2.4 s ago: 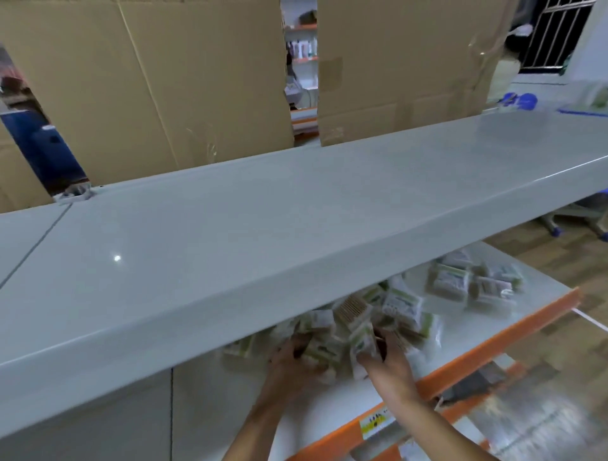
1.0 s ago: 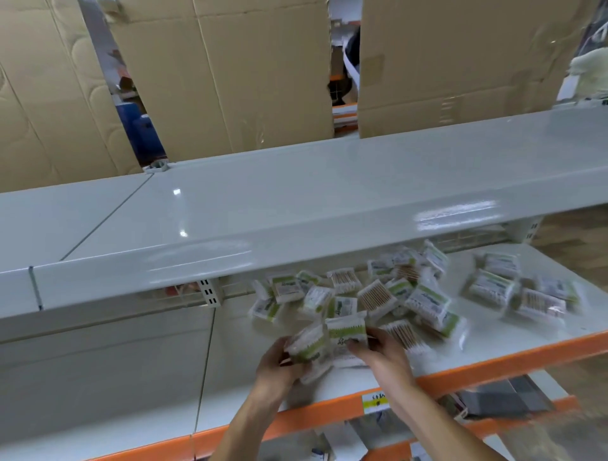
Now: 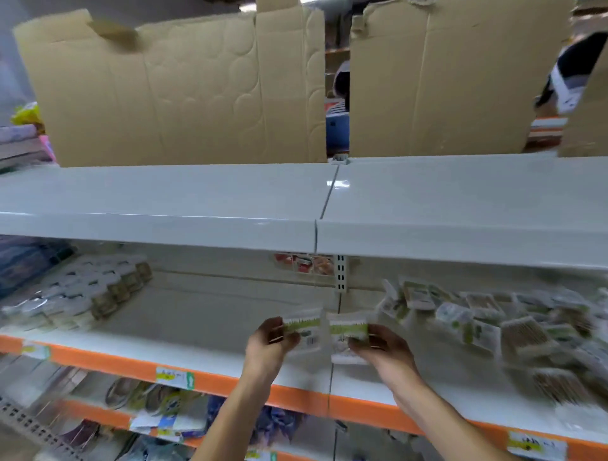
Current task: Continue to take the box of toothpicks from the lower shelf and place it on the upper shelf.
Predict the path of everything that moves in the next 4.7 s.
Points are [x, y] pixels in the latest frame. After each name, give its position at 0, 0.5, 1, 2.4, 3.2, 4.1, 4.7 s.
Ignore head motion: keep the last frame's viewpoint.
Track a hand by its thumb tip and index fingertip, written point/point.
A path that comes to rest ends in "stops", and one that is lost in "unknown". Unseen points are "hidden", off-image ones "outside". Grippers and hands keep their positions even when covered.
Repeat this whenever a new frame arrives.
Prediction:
green-and-white toothpick pack: [302, 332] [182, 344] [132, 341] [173, 267] hidden hidden hidden
green-and-white toothpick pack: [348, 337] [240, 338] [183, 325] [184, 295] [168, 270] [173, 272] [175, 274]
left hand: [297, 337]/[287, 323] [177, 355]/[176, 343] [123, 347]/[119, 336] [163, 270]/[166, 262] [147, 296]/[149, 287] [155, 310]/[166, 301] [248, 328]/[260, 321]
right hand: [351, 344]/[357, 332] [239, 345]/[248, 332] [181, 334]/[187, 323] [184, 302]/[189, 292] [167, 276]/[179, 270] [183, 283]/[186, 289] [270, 334]/[280, 332]

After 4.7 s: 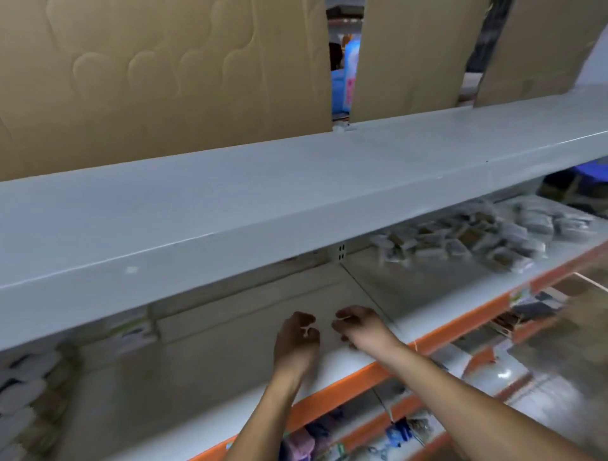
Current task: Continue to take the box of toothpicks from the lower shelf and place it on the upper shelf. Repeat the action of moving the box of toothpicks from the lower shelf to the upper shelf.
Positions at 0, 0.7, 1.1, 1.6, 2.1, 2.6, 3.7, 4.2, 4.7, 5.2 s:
green-and-white toothpick pack: hidden [429, 248] [429, 248] [430, 240] [436, 248] [426, 261] [420, 277] [382, 301] [313, 364] [220, 421]
green-and-white toothpick pack: hidden [459, 247] [459, 247] [456, 245] [452, 245] [447, 255] [436, 258] [409, 277] [346, 320] [267, 354]
left hand: [310, 331]/[315, 318] [444, 292]/[443, 283] [447, 253]/[443, 255] [439, 236]/[412, 252] [449, 259]/[431, 252] [435, 268]/[406, 258] [421, 284]/[415, 277] [395, 308]/[373, 309] [326, 375]/[307, 374] [230, 438]/[219, 435]
right hand: [333, 324]/[336, 318] [454, 285]/[453, 282] [474, 264]/[473, 260] [469, 243]/[460, 238] [458, 246]/[446, 236] [457, 255]/[452, 254] [442, 268]/[439, 256] [416, 284]/[409, 273] [352, 329]/[348, 312] [274, 367]/[274, 347]

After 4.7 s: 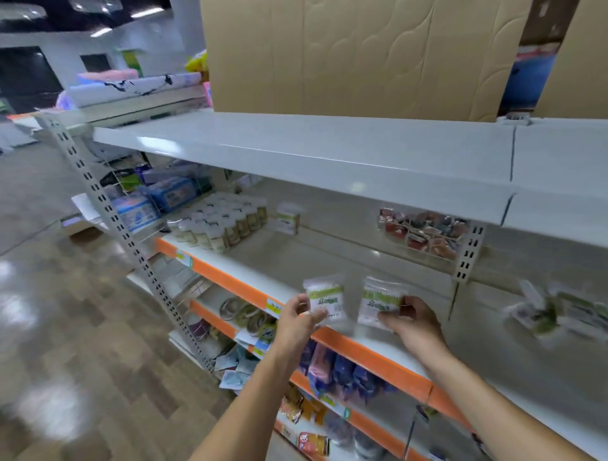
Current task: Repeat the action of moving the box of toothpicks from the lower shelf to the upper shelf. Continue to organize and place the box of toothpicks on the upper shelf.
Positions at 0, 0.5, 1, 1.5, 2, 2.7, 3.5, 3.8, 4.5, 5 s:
green-and-white toothpick pack: [326, 299] [266, 278] [256, 253] [276, 231] [283, 226] hidden hidden hidden hidden hidden
green-and-white toothpick pack: [381, 303] [317, 276] [305, 253] [313, 242] [298, 240] [277, 227] stops
left hand: [325, 311]/[319, 301] [264, 288]/[261, 281] [252, 255]/[249, 254] [268, 231]/[268, 227] [273, 229]/[276, 220] [253, 243]/[255, 235] [264, 248]/[271, 241] [286, 251]/[294, 248] [405, 309]/[419, 309] [546, 402]/[564, 405]
right hand: [378, 313]/[391, 302] [314, 286]/[323, 277] [302, 261]/[307, 255] [307, 248]/[318, 242] [292, 247]/[302, 243] [274, 232]/[286, 225] [286, 243]/[292, 240] [311, 252]/[316, 250] [434, 330]/[439, 324] [580, 438]/[589, 431]

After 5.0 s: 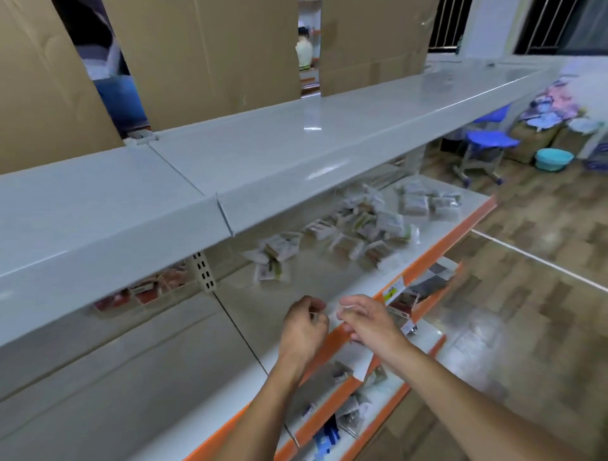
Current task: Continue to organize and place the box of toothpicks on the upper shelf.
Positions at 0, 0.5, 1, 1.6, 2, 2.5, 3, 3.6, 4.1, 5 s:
green-and-white toothpick pack: [346, 246] [346, 246] [350, 241] [346, 248] [338, 247] [330, 256] [319, 261] [288, 300] [196, 395] outside
green-and-white toothpick pack: [382, 255] [375, 249] [372, 244] [371, 246] [376, 242] [364, 240] [351, 236] [318, 270] [238, 344] outside
left hand: [318, 313]/[322, 304] [349, 268]/[347, 256] [358, 257]/[346, 238] [328, 242]/[342, 258] [343, 258]/[337, 255] [333, 264]/[326, 263] [324, 272]/[315, 273] [294, 312]/[279, 315] [201, 417]/[187, 417] outside
right hand: [340, 313]/[338, 305] [366, 259]/[369, 251] [374, 251]/[375, 238] [376, 254]/[367, 248] [382, 245]/[374, 243] [368, 254]/[362, 237] [356, 242]/[358, 240] [319, 268]/[314, 262] [241, 339]/[234, 334] outside

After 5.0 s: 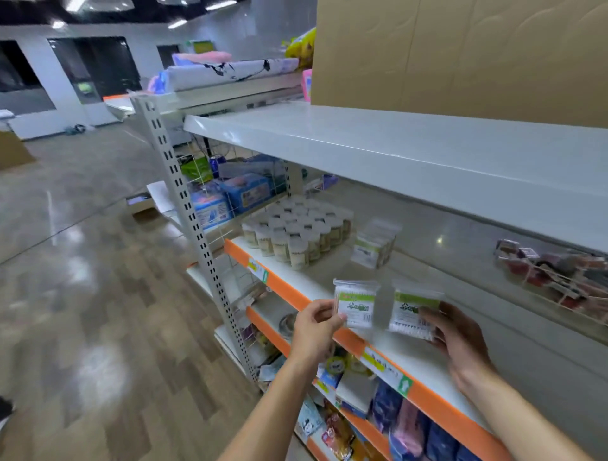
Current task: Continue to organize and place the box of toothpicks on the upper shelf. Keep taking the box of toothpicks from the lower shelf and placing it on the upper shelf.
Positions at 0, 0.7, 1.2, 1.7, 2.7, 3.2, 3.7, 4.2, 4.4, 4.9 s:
green-and-white toothpick pack: [355, 304] [355, 259] [358, 255] hidden hidden hidden hidden hidden hidden hidden
green-and-white toothpick pack: [415, 312] [399, 268] [373, 265] [356, 259] stops
left hand: [343, 315]/[341, 307] [341, 263]/[343, 256] [348, 257]/[350, 251] [330, 265]/[336, 252] [399, 309]/[408, 304] [596, 453]/outside outside unknown
right hand: [420, 313]/[419, 304] [401, 270]/[403, 269] [372, 271]/[381, 266] [354, 265]/[364, 257] [447, 317]/[448, 315] outside unknown

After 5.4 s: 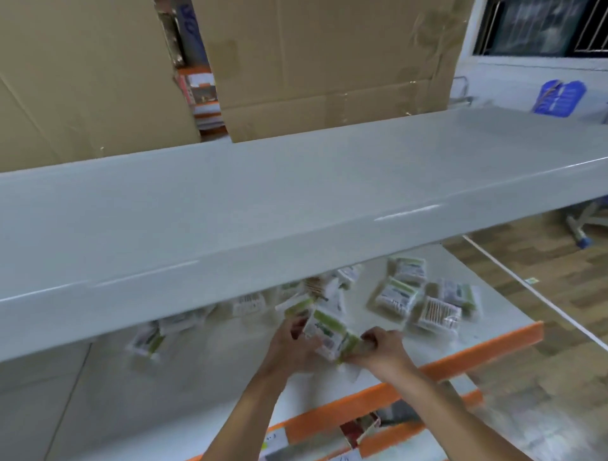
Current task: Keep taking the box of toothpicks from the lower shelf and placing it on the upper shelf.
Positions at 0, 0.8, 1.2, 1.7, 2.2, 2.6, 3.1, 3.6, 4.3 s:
green-and-white toothpick pack: [325, 333] [297, 332] [274, 347] [179, 387] outside outside outside outside outside
green-and-white toothpick pack: [351, 348] [359, 330] [322, 337] [242, 364] [87, 439] outside outside outside outside
left hand: [326, 337]/[314, 318] [300, 345]/[293, 342] [276, 360]/[264, 353] [184, 405]/[169, 398] outside outside outside outside outside
right hand: [343, 356]/[361, 340] [358, 327]/[365, 305] [321, 328]/[323, 326] [241, 357]/[253, 357] [89, 427]/[94, 420] outside outside outside outside

